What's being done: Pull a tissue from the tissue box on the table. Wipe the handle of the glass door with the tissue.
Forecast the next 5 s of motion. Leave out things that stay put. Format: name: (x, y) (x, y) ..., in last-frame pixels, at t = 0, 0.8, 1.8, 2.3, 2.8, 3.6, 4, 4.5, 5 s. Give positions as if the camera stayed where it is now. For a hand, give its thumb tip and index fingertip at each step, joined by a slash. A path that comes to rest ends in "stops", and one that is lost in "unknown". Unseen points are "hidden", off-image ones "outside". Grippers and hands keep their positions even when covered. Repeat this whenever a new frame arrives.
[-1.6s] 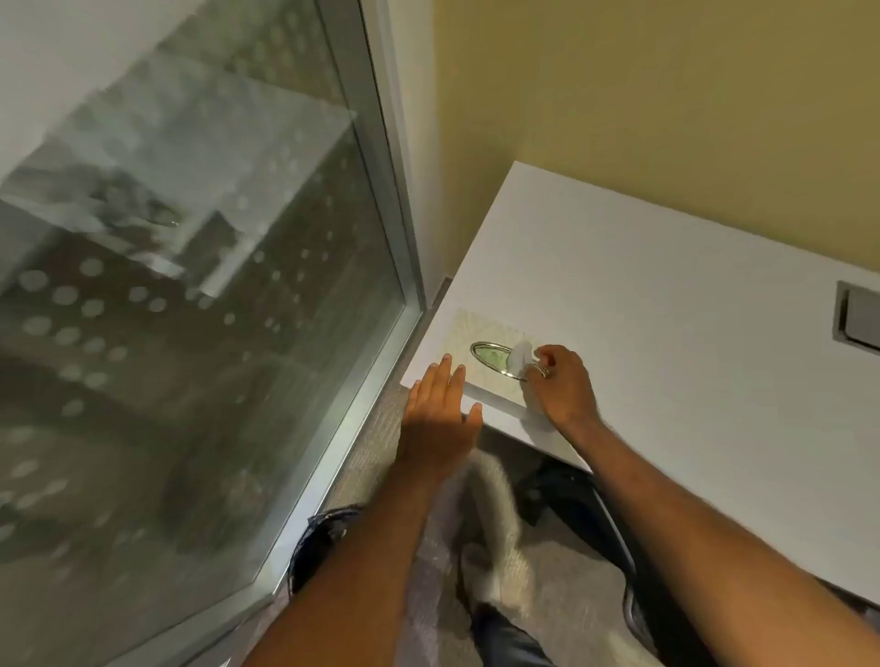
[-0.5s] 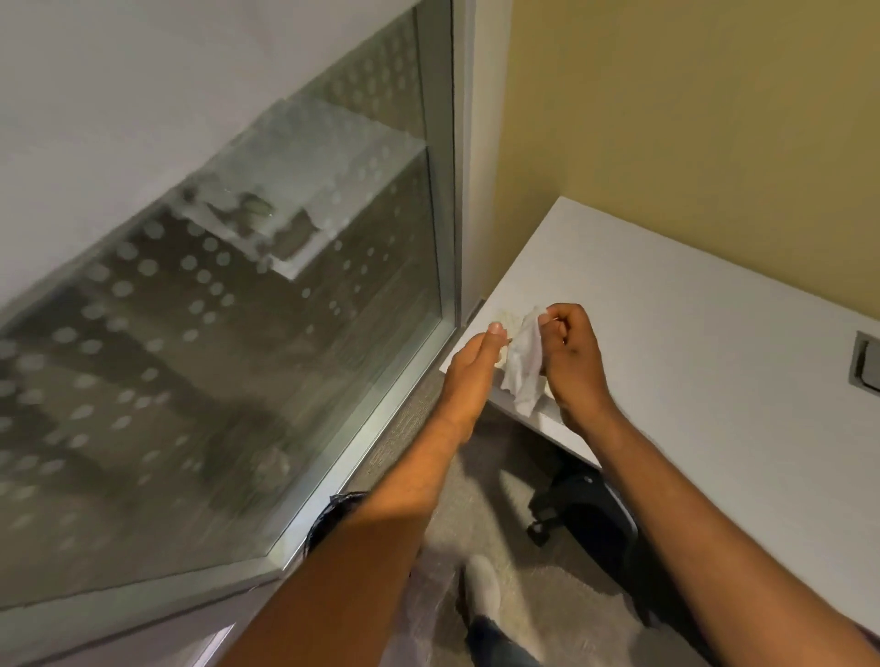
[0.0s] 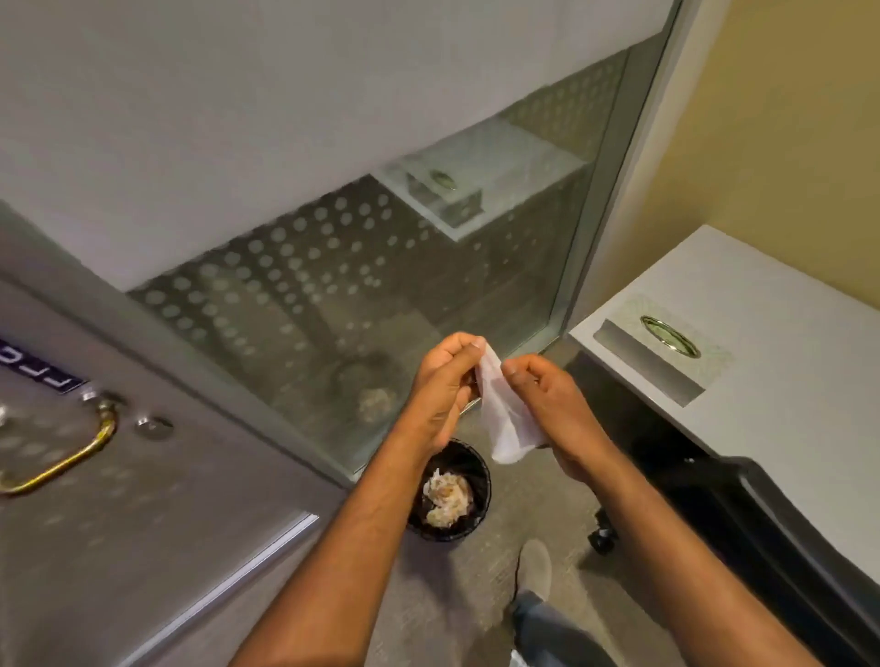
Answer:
white paper tissue: (505, 408) (140, 637) outside outside outside outside (39, 474) outside (61, 453)
left hand: (485, 349)/(488, 360) (48, 589)/(61, 602) outside outside outside outside outside outside outside
right hand: (497, 364)/(494, 377) (182, 574)/(194, 589) (30, 484)/(15, 466) outside outside/(4, 486) outside/(3, 481) (51, 497)/(32, 467) outside/(50, 490) (36, 474)/(60, 456)

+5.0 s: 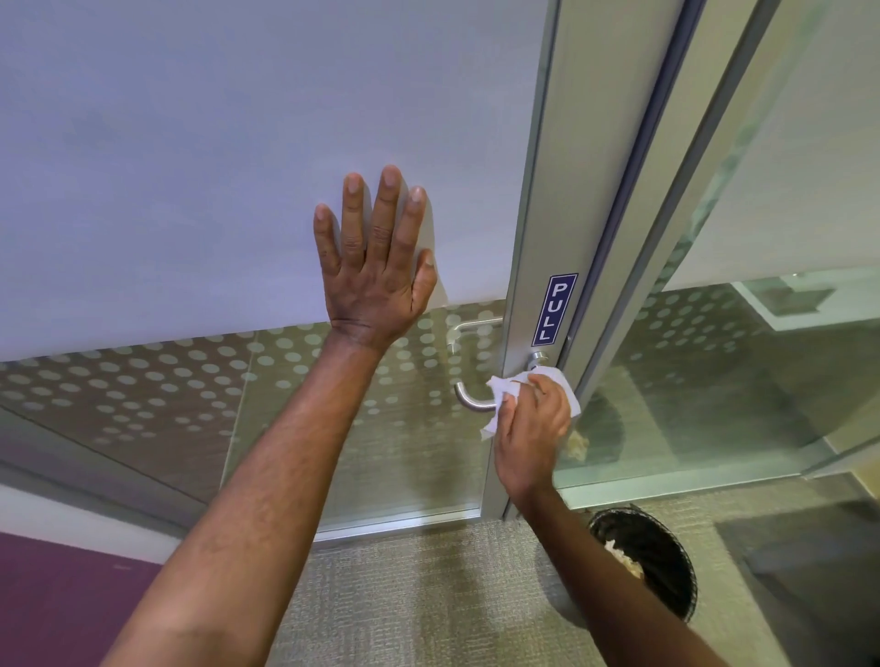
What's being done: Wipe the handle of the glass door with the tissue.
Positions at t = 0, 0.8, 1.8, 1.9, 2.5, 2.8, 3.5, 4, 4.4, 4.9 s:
white paper tissue: (529, 389) (518, 396) (522, 395) (523, 396) (532, 397) (551, 423) (525, 390) (530, 377) (526, 385) (511, 389)
right hand: (513, 397)/(519, 389) (524, 376)/(542, 391) (542, 365)/(529, 378) (551, 362)/(532, 380) (553, 384)/(525, 392) (555, 411)/(547, 422) (531, 382)/(545, 380) (544, 361)/(521, 373) (536, 374)/(516, 377) (528, 387)/(505, 381)

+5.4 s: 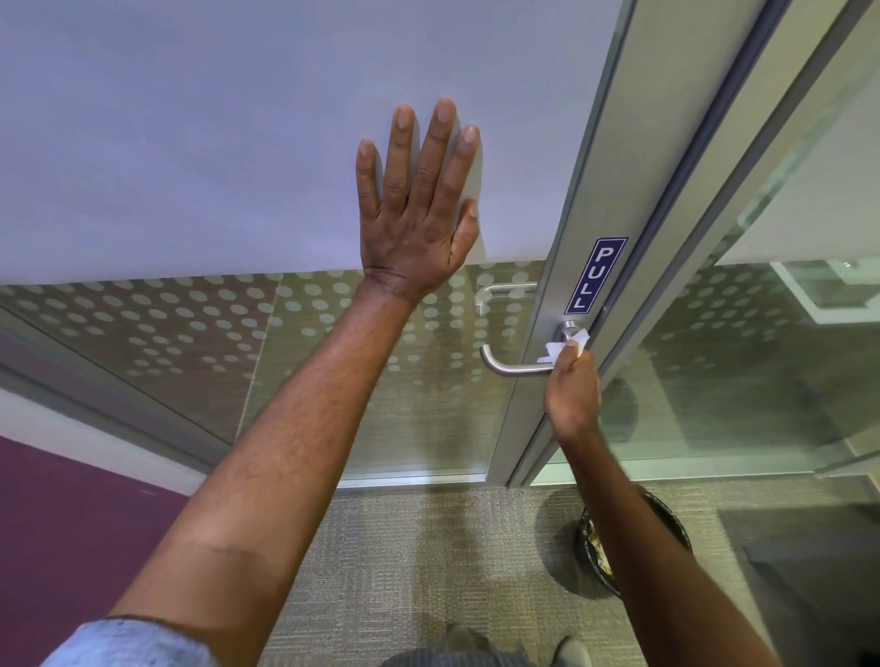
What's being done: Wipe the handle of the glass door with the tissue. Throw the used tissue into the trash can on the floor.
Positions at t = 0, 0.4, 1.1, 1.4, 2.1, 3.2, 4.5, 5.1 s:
white paper tissue: (565, 348) (566, 368) (483, 353) (466, 361) hidden (563, 341) (635, 419) (746, 542)
left hand: (461, 197)/(453, 132) (460, 198)/(452, 131) (459, 196)/(453, 130) (460, 196)/(453, 129) (462, 196)/(451, 129) (459, 196)/(450, 130) (568, 310)/(548, 253) (709, 541)/(697, 512)
right hand: (576, 343)/(554, 360) (552, 389)/(586, 367) (465, 351)/(492, 366) (465, 336)/(490, 364) (514, 386)/(509, 343) (567, 339)/(568, 336) (644, 433)/(638, 420) (756, 559)/(758, 544)

